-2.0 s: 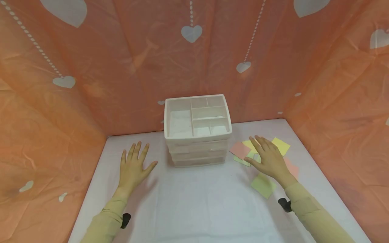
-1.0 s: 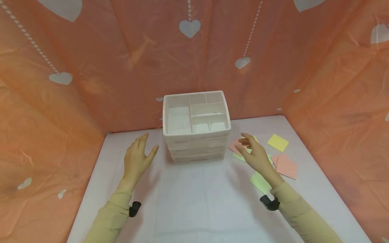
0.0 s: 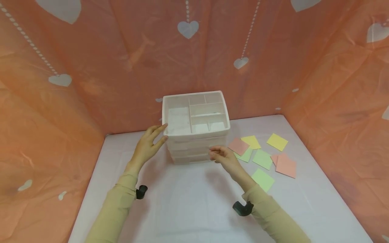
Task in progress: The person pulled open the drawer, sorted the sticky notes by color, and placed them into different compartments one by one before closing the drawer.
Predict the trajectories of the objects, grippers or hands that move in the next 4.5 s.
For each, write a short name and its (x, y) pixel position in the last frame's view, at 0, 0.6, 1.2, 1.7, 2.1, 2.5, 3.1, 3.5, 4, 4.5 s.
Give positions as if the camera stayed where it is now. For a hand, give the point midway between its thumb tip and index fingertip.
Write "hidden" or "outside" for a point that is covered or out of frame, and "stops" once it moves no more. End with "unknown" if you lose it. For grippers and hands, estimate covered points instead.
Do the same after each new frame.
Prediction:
clear plastic drawer: (197, 142) (197, 142) (197, 142) (198, 142) (198, 143) (198, 142) (198, 144) (198, 146) (198, 148) (198, 151)
right hand: (207, 151) (198, 151) (199, 146) (199, 145) (200, 144) (200, 144) (200, 148) (200, 151) (200, 154) (200, 158)

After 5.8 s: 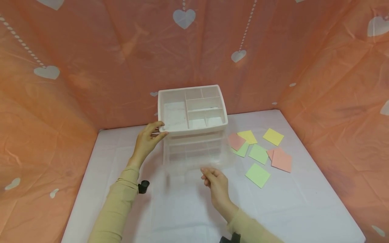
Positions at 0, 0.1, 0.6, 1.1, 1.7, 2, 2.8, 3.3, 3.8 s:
right hand: (200, 170) (200, 171) (201, 173) (201, 174) (201, 173) (201, 173) (218, 173) (244, 166) (257, 163)

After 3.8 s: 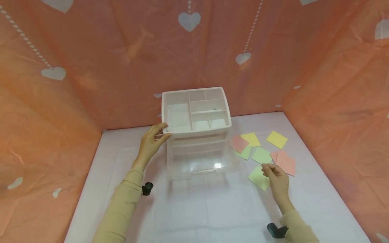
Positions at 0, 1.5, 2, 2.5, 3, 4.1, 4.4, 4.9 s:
green sticky note pad: (260, 178) (260, 178) (262, 178) (263, 180) (262, 180) (263, 152) (264, 143) (246, 135)
right hand: (260, 166) (263, 179) (267, 179) (266, 182) (267, 177) (272, 150) (273, 144) (256, 133)

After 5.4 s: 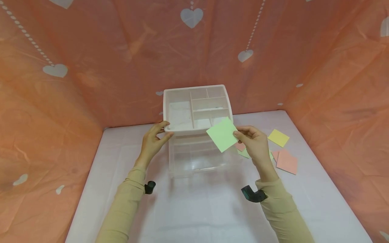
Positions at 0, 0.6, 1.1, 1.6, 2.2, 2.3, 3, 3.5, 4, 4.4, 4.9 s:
green sticky note pad: (223, 135) (199, 144) (188, 153) (186, 154) (184, 157) stops
right hand: (233, 130) (206, 137) (194, 146) (193, 146) (190, 144) (190, 145) (193, 140) (206, 133) (236, 129) (254, 133) (263, 139)

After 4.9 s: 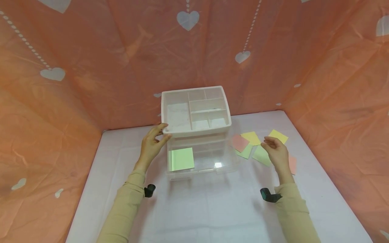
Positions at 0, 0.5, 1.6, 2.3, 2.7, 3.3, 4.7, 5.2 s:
green sticky note pad: (261, 156) (261, 156) (261, 154) (261, 153) (260, 151) (259, 145) (261, 137) (257, 135)
right hand: (261, 140) (260, 146) (261, 156) (261, 153) (263, 147) (266, 145) (273, 139) (273, 135)

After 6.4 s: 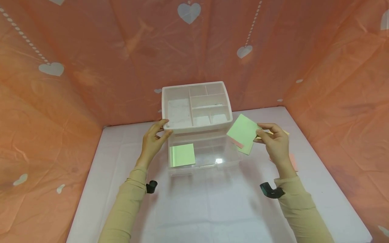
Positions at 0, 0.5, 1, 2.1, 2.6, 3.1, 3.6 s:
green sticky note pad: (243, 130) (230, 132) (217, 139) (206, 150) stops
right hand: (255, 128) (240, 128) (225, 132) (210, 139) stops

